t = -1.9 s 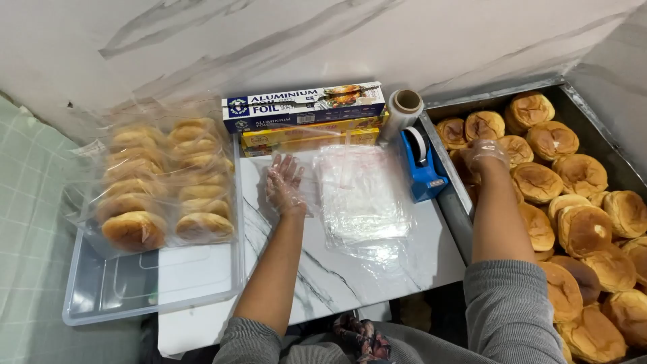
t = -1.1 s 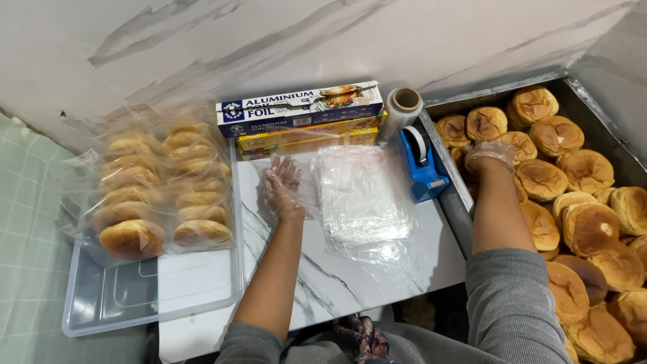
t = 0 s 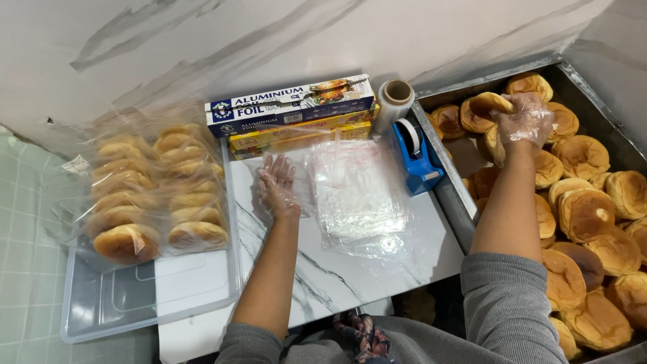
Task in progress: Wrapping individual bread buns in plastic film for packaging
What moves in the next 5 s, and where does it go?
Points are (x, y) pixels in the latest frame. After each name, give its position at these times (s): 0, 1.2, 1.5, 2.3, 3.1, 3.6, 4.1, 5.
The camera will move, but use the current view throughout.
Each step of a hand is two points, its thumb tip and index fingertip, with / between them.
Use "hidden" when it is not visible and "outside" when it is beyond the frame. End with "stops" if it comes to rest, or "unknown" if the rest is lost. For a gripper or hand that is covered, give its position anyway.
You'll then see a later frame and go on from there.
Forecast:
round golden bread bun: (495, 106) (361, 133) (355, 140) (333, 167) (323, 153) (319, 148) (320, 150) (320, 176)
clear plastic bag: (287, 186) (298, 168) (299, 167) (317, 174) (323, 154) (319, 145) (319, 147) (322, 177)
left hand: (258, 170)/(269, 158) (256, 177)/(267, 162) (253, 177)/(263, 162) (287, 163)/(283, 153) (321, 180)/(273, 149) (334, 181)/(309, 156) (339, 189)/(323, 173) (325, 171)/(318, 166)
right hand: (492, 110)/(504, 101) (359, 141)/(389, 123) (355, 146)/(381, 124) (332, 160)/(339, 146) (336, 162)/(338, 141) (332, 158)/(343, 136) (328, 153)/(338, 131) (333, 166)/(333, 154)

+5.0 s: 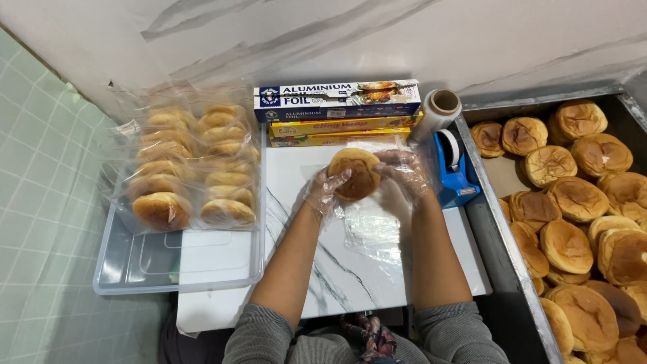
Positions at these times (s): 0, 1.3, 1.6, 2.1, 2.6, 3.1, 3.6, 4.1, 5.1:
round golden bread bun: (354, 173) (361, 168) (354, 171) (350, 170) (357, 177) (356, 180) (357, 179) (363, 181) (139, 232)
clear plastic bag: (356, 175) (361, 172) (354, 174) (350, 173) (357, 179) (356, 181) (357, 181) (364, 182) (137, 232)
left hand: (360, 169)/(353, 163) (347, 169)/(340, 157) (328, 153)/(337, 150) (316, 156)/(327, 159) (326, 161)/(340, 163) (319, 165)/(334, 169) (320, 161)/(337, 165) (356, 174)/(344, 154) (127, 234)/(113, 212)
right hand: (369, 165)/(371, 153) (372, 165)/(375, 153) (365, 157)/(367, 149) (384, 150)/(377, 162) (395, 144)/(389, 151) (402, 149)/(392, 159) (405, 149)/(393, 158) (427, 146)/(412, 155) (421, 145)/(407, 152)

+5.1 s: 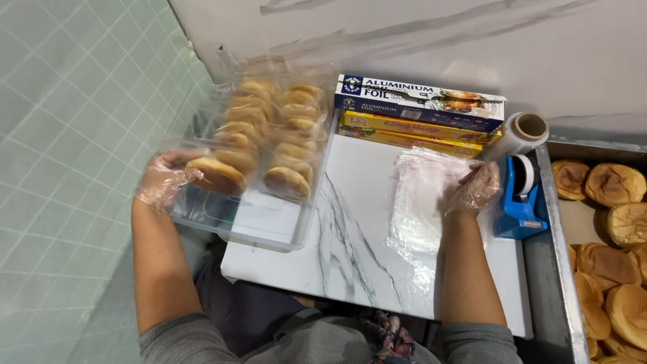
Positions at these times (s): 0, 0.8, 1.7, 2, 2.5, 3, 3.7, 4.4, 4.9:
round golden bread bun: (215, 175) (223, 183) (220, 184) (222, 183) (234, 173) stops
clear plastic bag: (213, 175) (220, 179) (218, 182) (220, 181) (232, 173) stops
left hand: (207, 173)/(199, 153) (204, 145)/(196, 143) (214, 181)/(191, 171) (240, 204)/(189, 172) (227, 167)/(220, 172) (230, 171)/(212, 168) (200, 155)/(213, 172) (185, 159)/(198, 167) (174, 168)/(177, 165)

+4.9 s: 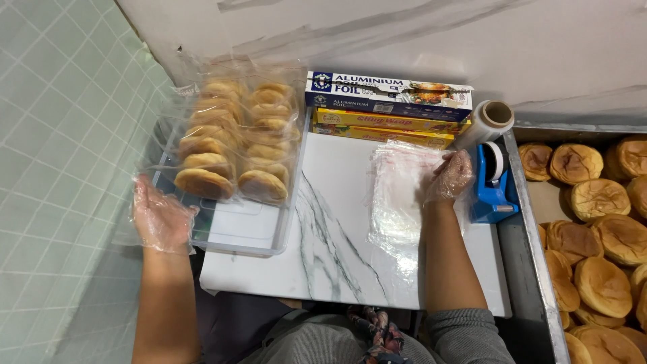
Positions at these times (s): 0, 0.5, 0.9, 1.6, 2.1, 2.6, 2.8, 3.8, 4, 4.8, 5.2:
left hand: (135, 182)/(140, 177) (268, 188)/(228, 157) (367, 149)/(344, 125) (384, 170)/(376, 145) (387, 178)/(383, 157) (382, 163)/(381, 164) (384, 160)/(386, 164) (384, 166)/(380, 154) (383, 164)/(380, 160) stops
right hand: (465, 152)/(449, 158) (462, 151)/(450, 157) (447, 148)/(445, 157) (408, 186)/(413, 164) (411, 181)/(409, 171) (416, 159)/(418, 156) (404, 159)/(408, 157) (412, 160)/(418, 146) (412, 160)/(419, 156) (414, 154)/(416, 162) (416, 157)/(416, 162)

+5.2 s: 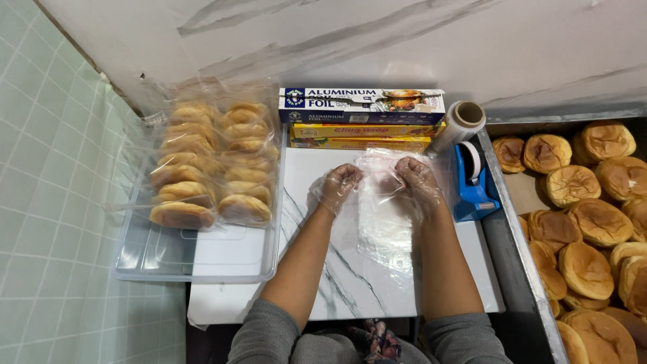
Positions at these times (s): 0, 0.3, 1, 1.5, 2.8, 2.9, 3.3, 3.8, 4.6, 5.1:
clear plastic bag: (384, 200) (386, 200) (385, 197) (379, 190) (379, 185) (377, 180) (361, 175) (359, 175) (368, 170) (383, 171)
left hand: (365, 172)/(362, 173) (358, 168)/(359, 173) (356, 165)/(360, 170) (337, 166)/(353, 146) (355, 191)/(360, 146) (374, 203)/(374, 156) (377, 188)/(368, 162) (374, 187)/(362, 160) (368, 184)/(367, 185) (374, 195)/(373, 196)
right hand: (398, 164)/(399, 169) (406, 175)/(406, 185) (421, 169)/(418, 186) (389, 171)/(389, 167) (371, 175)/(369, 168) (370, 169)/(367, 160) (374, 167)/(369, 151) (355, 175)/(356, 162) (370, 171)/(379, 145) (374, 173)/(373, 146)

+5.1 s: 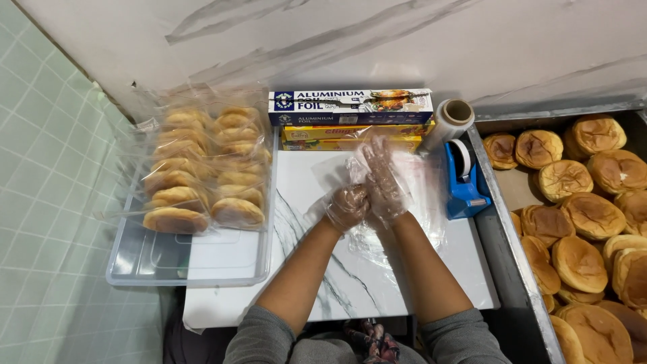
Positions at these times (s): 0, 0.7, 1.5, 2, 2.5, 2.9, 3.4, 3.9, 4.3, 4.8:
clear plastic bag: (376, 172) (389, 173) (357, 189) (359, 185) (362, 182) (360, 185) (359, 187) (358, 188) (357, 187) (351, 185)
left hand: (368, 196)/(367, 196) (361, 181)/(354, 181) (315, 165)/(340, 151) (305, 175)/(332, 166) (310, 174)/(337, 147) (301, 174)/(338, 144) (319, 170)/(335, 168) (324, 163)/(343, 150) (324, 161)/(339, 152) (307, 161)/(320, 151)
right hand: (367, 174)/(365, 147) (370, 173)/(374, 142) (337, 202)/(325, 182) (339, 202)/(330, 177) (341, 205)/(327, 178) (340, 201)/(331, 172) (345, 202)/(334, 175) (336, 191)/(333, 166) (344, 192)/(345, 163) (332, 190)/(331, 165)

